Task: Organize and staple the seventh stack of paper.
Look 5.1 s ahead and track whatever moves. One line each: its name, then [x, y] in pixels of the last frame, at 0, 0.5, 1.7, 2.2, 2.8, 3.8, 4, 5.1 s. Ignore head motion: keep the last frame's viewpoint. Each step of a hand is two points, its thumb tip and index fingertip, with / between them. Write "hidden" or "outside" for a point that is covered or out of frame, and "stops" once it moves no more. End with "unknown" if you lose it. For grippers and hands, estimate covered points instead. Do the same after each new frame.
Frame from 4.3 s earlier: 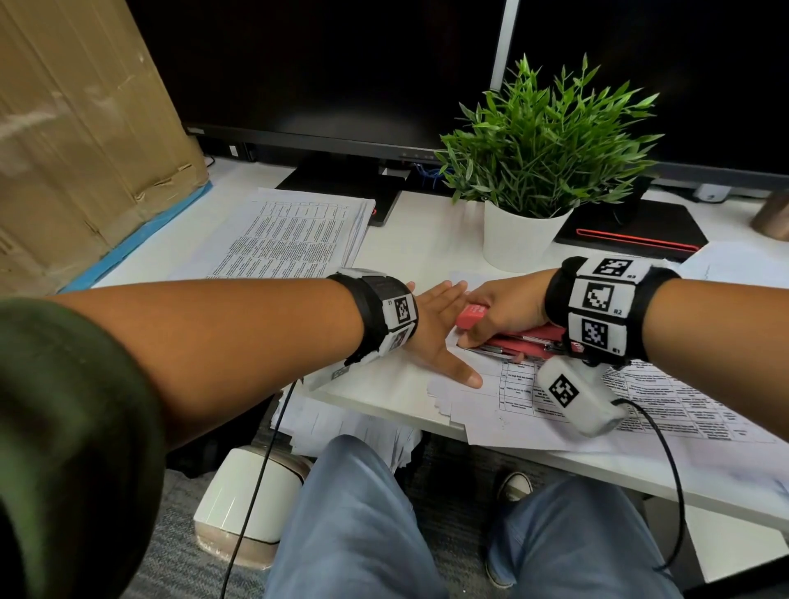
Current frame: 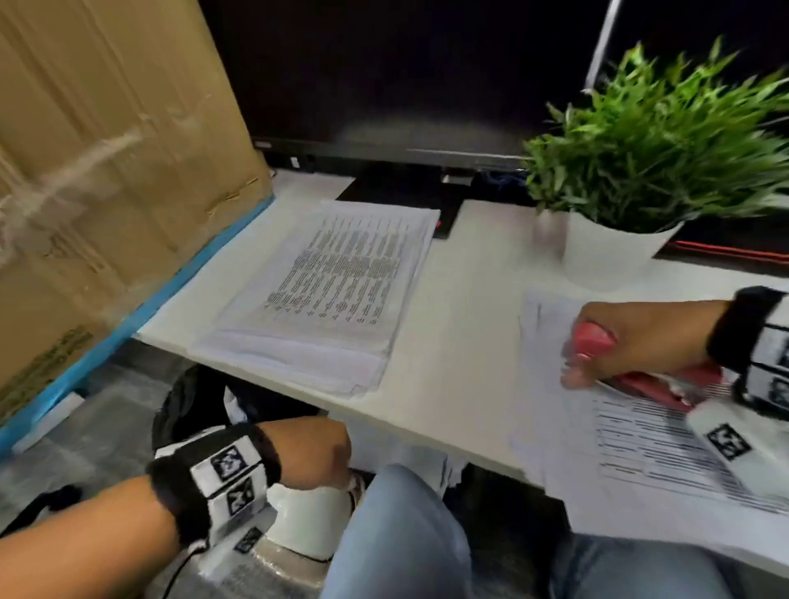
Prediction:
pink stapler: hidden [623, 323] [593, 335] [550, 335] [597, 339] [598, 328] stops

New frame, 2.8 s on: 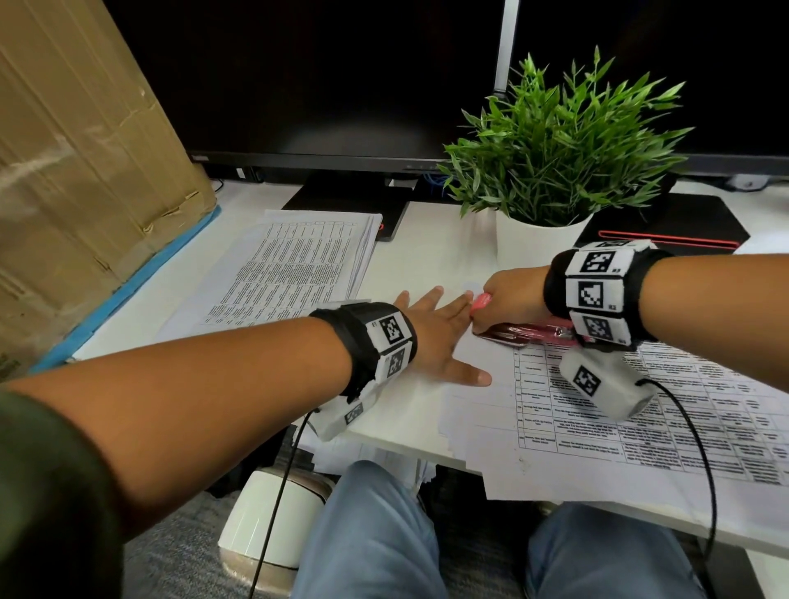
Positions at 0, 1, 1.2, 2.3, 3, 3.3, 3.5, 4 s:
pink stapler: [524, 329] [524, 319] [524, 320] [527, 316] [508, 318] [464, 327] [443, 334] hidden
left hand: [490, 380]/[478, 302] [488, 378]/[475, 303] [487, 376]/[474, 303] [485, 379]/[477, 298] [443, 318]/[451, 333] [422, 327]/[428, 342] [396, 338]/[399, 346] unknown
right hand: [468, 328]/[496, 325] [472, 322]/[501, 322] [473, 321]/[502, 322] [476, 323]/[499, 331] [446, 324]/[469, 304] [417, 333]/[437, 306] [402, 353]/[424, 315] unknown

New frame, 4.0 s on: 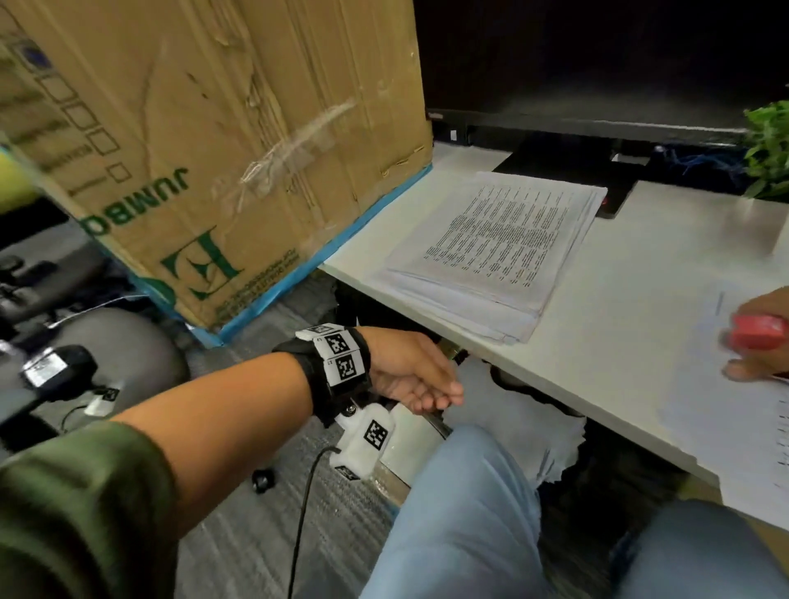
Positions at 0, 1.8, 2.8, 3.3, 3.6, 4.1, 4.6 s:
stack of sheets with printed table: [746, 408] [746, 408] outside outside outside outside outside

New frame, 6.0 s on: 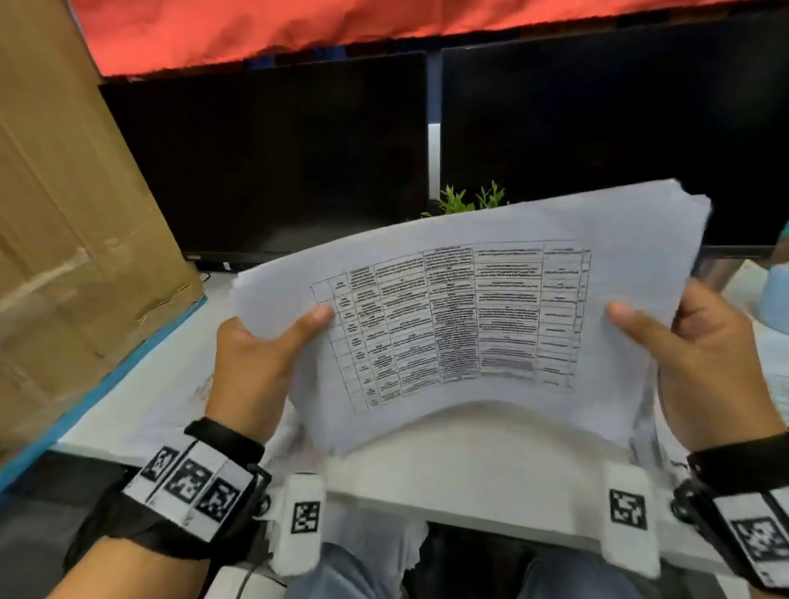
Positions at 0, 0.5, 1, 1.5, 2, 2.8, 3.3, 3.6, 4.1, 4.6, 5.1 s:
pink stapler: [723, 347] [723, 347] [723, 347] hidden hidden [667, 362] [625, 277] [511, 204] [430, 243] [412, 256] [420, 254]
stack of sheets with printed table: [459, 319] [477, 351] [472, 359] [481, 391] [471, 438] [435, 433] [454, 436] [462, 442] [480, 461] [489, 484] [478, 483]
left hand: [332, 312]/[321, 281] [365, 360]/[353, 325] [371, 401]/[361, 385] [394, 348]/[317, 268] [436, 324]/[450, 330] [377, 326]/[388, 326] [392, 333]/[402, 329] [408, 336]/[422, 337] [415, 344]/[433, 353] [427, 351]/[438, 370] [445, 334]/[446, 307]
right hand: [615, 310]/[613, 274] [604, 345]/[596, 317] [570, 358]/[573, 343] [549, 309]/[548, 308] [488, 337]/[494, 334] [634, 349]/[652, 333] [612, 230]/[610, 250] [548, 141]/[533, 153] [449, 188]/[447, 210] [420, 173]/[433, 237] [425, 178]/[442, 240]

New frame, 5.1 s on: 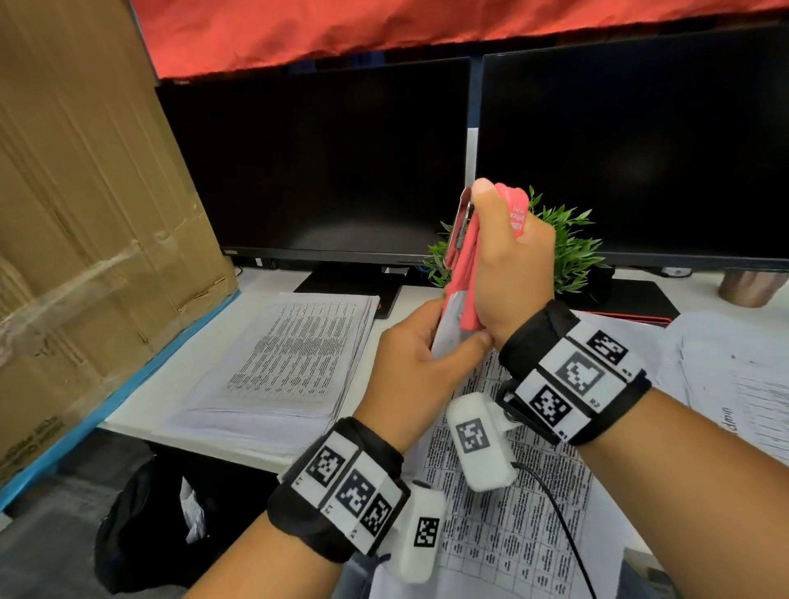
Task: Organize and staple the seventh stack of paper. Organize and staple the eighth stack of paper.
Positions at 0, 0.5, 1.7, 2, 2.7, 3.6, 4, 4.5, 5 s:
pink stapler: [478, 253] [485, 258] [478, 261] [482, 266] [572, 333] [469, 362] [554, 385] [645, 449] outside
stack of sheets with printed table: [518, 482] [524, 482] [506, 487] [504, 491] [397, 408] [368, 374] [299, 346] [295, 366] [290, 356]
left hand: [488, 333]/[489, 308] [489, 328]/[486, 328] [456, 317]/[436, 367] [450, 327]/[442, 369] [321, 251]/[312, 291] [288, 372]/[299, 372] [237, 343]/[229, 352] [250, 363]/[236, 365] [604, 374]/[609, 389]
right hand: [476, 181]/[491, 242] [487, 181]/[485, 247] [479, 188]/[469, 228] [490, 195]/[479, 236] [560, 270]/[549, 291] [462, 301]/[443, 307] [536, 325]/[516, 354] [622, 417]/[622, 433] outside

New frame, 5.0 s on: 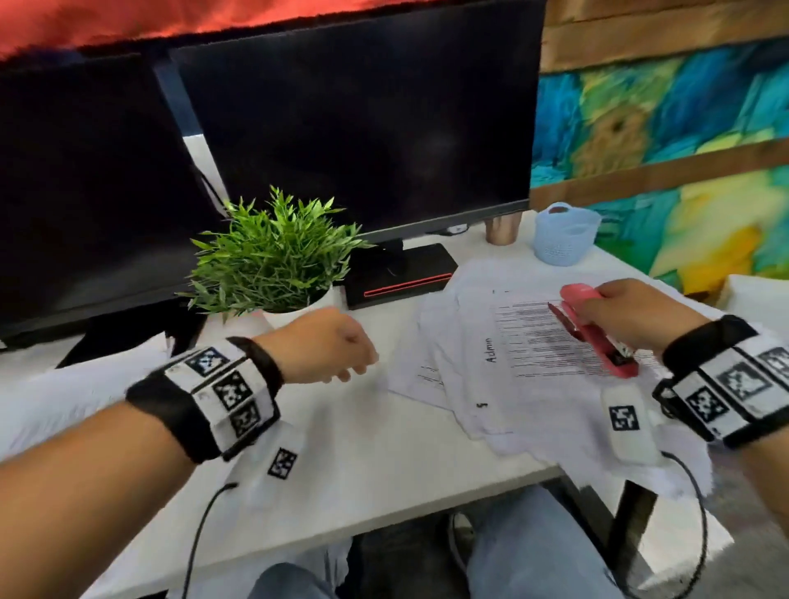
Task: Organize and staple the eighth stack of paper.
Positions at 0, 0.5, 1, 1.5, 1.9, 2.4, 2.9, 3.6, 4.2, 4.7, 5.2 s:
pink stapler: [595, 330] [603, 364] [601, 366] [602, 365] [556, 362] [342, 406] [268, 461] [253, 473] [244, 474] [240, 512] [280, 469]
paper stack marked Admin: [555, 352] [573, 343] [572, 345] [575, 341] [517, 360] [358, 441] [336, 464] [337, 467] stops
left hand: [368, 354]/[376, 366] [487, 350]/[473, 354] [476, 351]/[470, 346] [486, 327]/[467, 332] [418, 332]/[411, 315] [259, 446]/[270, 428] [274, 519]/[242, 440] [273, 518]/[245, 435] [272, 518]/[242, 433] [274, 522]/[256, 443] [275, 520]/[244, 434]
right hand: [570, 295]/[586, 330] [593, 338]/[604, 354] [593, 335]/[595, 358] [590, 333]/[590, 357] [539, 339]/[548, 351] [342, 404]/[328, 399] [261, 456]/[254, 456] [252, 470]/[228, 474] [227, 509]/[230, 462] [248, 509]/[240, 489] [233, 511]/[242, 492]

